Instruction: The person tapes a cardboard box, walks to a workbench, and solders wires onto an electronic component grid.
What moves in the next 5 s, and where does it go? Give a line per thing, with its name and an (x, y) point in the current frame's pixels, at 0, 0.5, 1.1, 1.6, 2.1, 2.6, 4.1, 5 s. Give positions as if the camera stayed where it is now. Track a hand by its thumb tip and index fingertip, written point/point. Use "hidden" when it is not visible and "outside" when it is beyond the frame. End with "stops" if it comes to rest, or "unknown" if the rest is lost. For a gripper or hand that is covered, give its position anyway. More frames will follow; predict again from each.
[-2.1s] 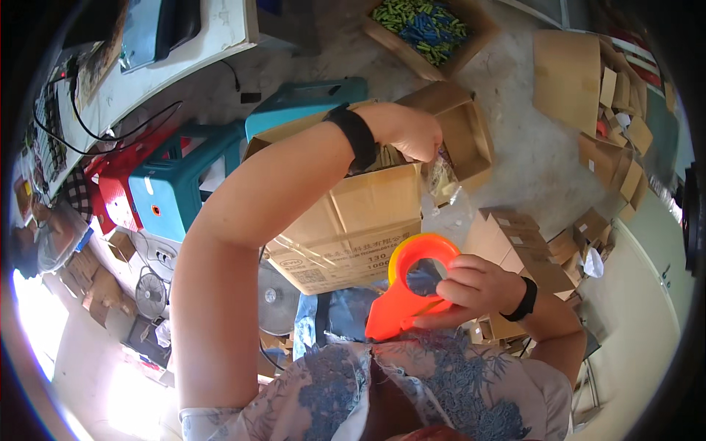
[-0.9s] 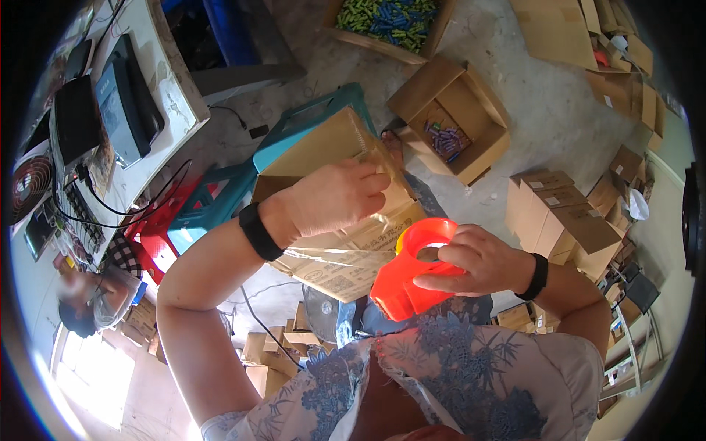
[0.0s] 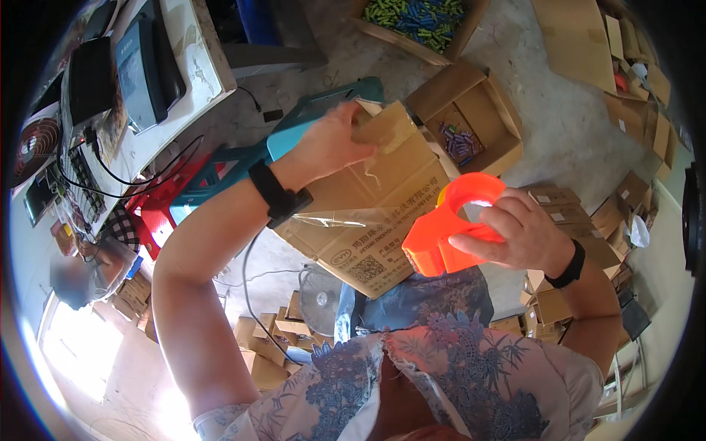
open cardboard box with printed text: (362, 198) (370, 205) (368, 206) (344, 193) (286, 230) (313, 255) (324, 239) (346, 213)
orange tape dispenser: (452, 226) (474, 168) (497, 122) (462, 158) (350, 230) (390, 260) (401, 172) (309, 231)
left hand: (370, 142)/(365, 108) (376, 191)/(383, 170) (366, 192)/(374, 182) (351, 230)/(356, 216) (275, 200)/(258, 190) (282, 231)/(258, 235) (321, 178)/(304, 188) (270, 194)/(274, 208)
right hand: (484, 235)/(450, 238) (510, 166)/(475, 170) (529, 120)/(493, 105) (483, 173)/(456, 137) (392, 248)/(334, 211) (439, 280)/(371, 251) (424, 180)/(392, 150) (316, 249)/(280, 230)

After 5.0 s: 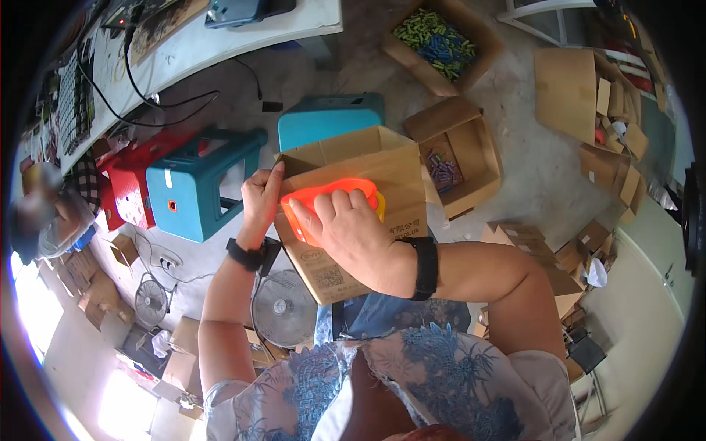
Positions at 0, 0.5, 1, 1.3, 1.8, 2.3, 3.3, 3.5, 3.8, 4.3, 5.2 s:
open cardboard box with printed text: (353, 204) (340, 214) (331, 211) (336, 209) (343, 218) (343, 222) (336, 220) (340, 220) (336, 224) (333, 221) (233, 274)
orange tape dispenser: (331, 204) (462, 160) (415, 151) (432, 179) (330, 200) (442, 192) (408, 164) (415, 162) (437, 159) (443, 185) outside
left hand: (280, 168)/(277, 185) (263, 171)/(263, 185) (379, 149)/(362, 154) (379, 158)/(359, 179) (276, 171)/(277, 181) (280, 158)/(278, 175) (370, 154)/(353, 167) (379, 153)/(363, 167) (387, 148)/(369, 158) (394, 160)/(369, 163) (201, 285)/(207, 300)
right hand: (334, 225)/(300, 197) (495, 167)/(449, 134) (431, 160)/(412, 126) (456, 195)/(432, 155) (338, 225)/(298, 199) (477, 205)/(422, 173) (432, 176)/(408, 142) (421, 168)/(394, 145) (409, 169)/(401, 141) (416, 184)/(413, 166) unknown

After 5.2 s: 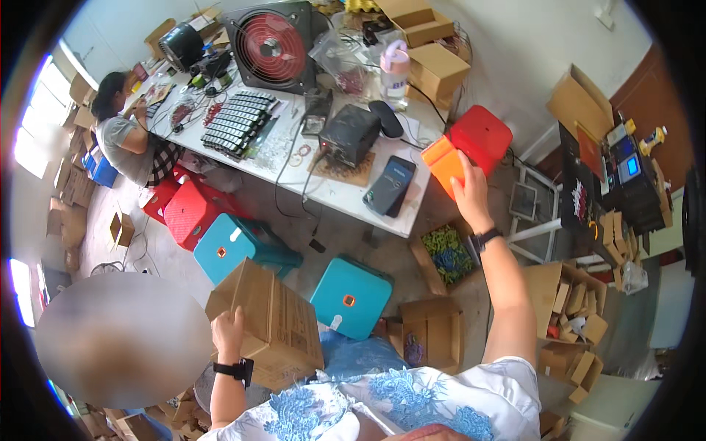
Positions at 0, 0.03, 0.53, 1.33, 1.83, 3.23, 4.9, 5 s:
open cardboard box with printed text: (267, 322) (265, 324) (240, 304) (257, 319) (219, 354) (136, 215) (156, 207) (156, 207)
orange tape dispenser: (446, 165) (439, 155) (415, 122) (419, 127) stops
left hand: (241, 313)/(232, 325) (239, 313)/(232, 328) (266, 335)/(253, 343) (271, 384)/(261, 382) (244, 412)/(237, 404) (142, 250)/(141, 249) (171, 321)/(170, 321) (172, 321)/(171, 322)
right hand: (454, 186)/(463, 160) (449, 172)/(454, 147) (393, 150)/(390, 129) (308, 348)/(289, 340) (258, 380)/(247, 378) (164, 288)/(161, 280) unknown

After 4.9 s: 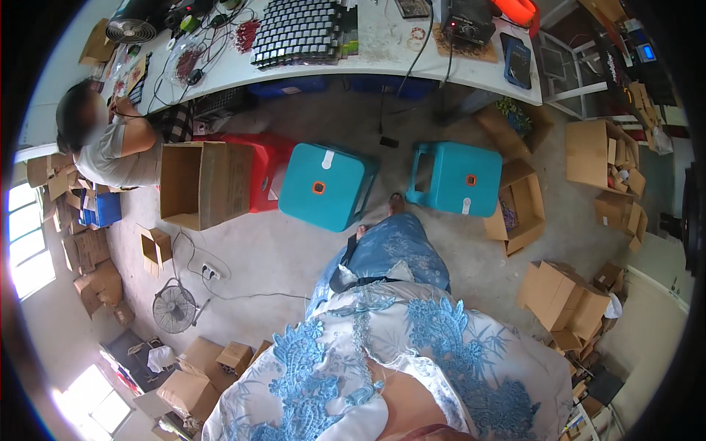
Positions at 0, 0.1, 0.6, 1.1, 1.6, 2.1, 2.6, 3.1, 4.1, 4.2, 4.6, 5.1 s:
left hand: (293, 298)/(290, 299) (294, 298)/(292, 299) (295, 295)/(293, 295) (299, 292)/(297, 293) (316, 296)/(313, 298) (353, 198)/(351, 196) (351, 166)/(347, 163) (334, 144)/(327, 146) (368, 68)/(369, 69) (371, 69)/(372, 70) (277, 123)/(279, 124) (259, 116)/(259, 112)

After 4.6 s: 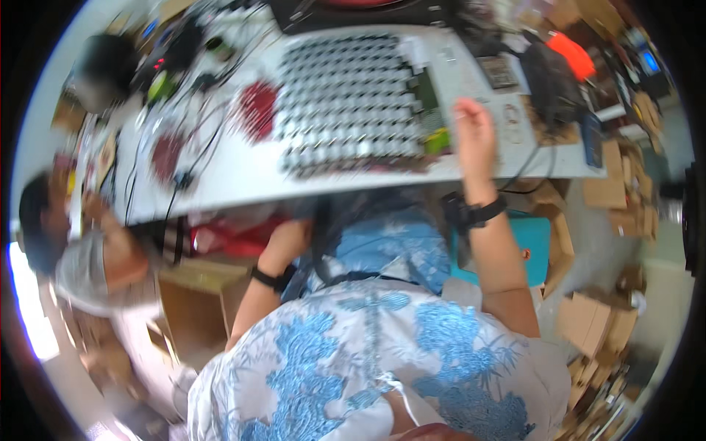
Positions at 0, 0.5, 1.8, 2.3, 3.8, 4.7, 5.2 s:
dark red eyeglasses: (206, 123) (206, 123) (206, 123) (206, 123) (205, 127) (297, 184) (327, 149)
left hand: (308, 231)/(308, 230) (292, 237)/(291, 231) (307, 168)/(280, 127) (269, 45)/(272, 56) (186, 127)/(188, 124) (256, 188)/(257, 173) (282, 159)/(283, 153)
right hand: (459, 112)/(458, 102) (449, 95)/(449, 84) (393, 148)/(405, 102) (374, 58)/(383, 34) (422, 136)/(415, 91) (347, 158)/(320, 117) (378, 161)/(377, 111)

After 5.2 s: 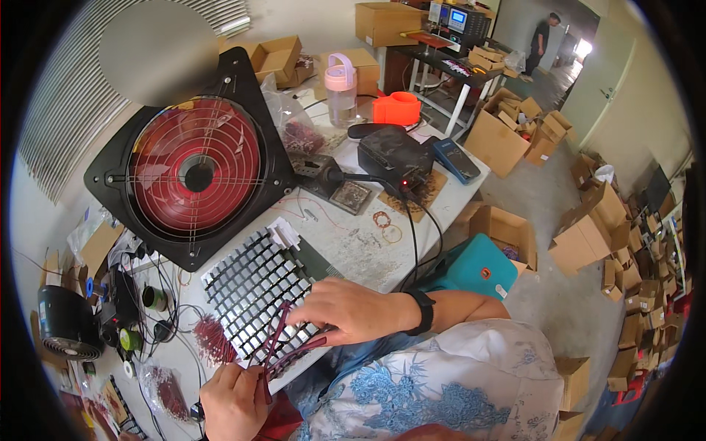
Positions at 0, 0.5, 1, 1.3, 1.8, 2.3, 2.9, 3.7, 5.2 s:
dark red eyeglasses: (281, 347) (275, 346) (233, 366) (243, 364) (258, 361) (254, 351) (336, 368) (362, 402) (534, 412)
left hand: (260, 380)/(258, 378) (229, 370)/(230, 363) (188, 379)/(188, 373) (193, 379)/(191, 376) (208, 372)/(212, 371) (203, 373)/(208, 368) (276, 400)/(267, 380) outside/(259, 425) outside
right hand: (315, 345)/(290, 322) (306, 328)/(301, 320) (321, 349)/(309, 346) (201, 409)/(219, 383) unknown

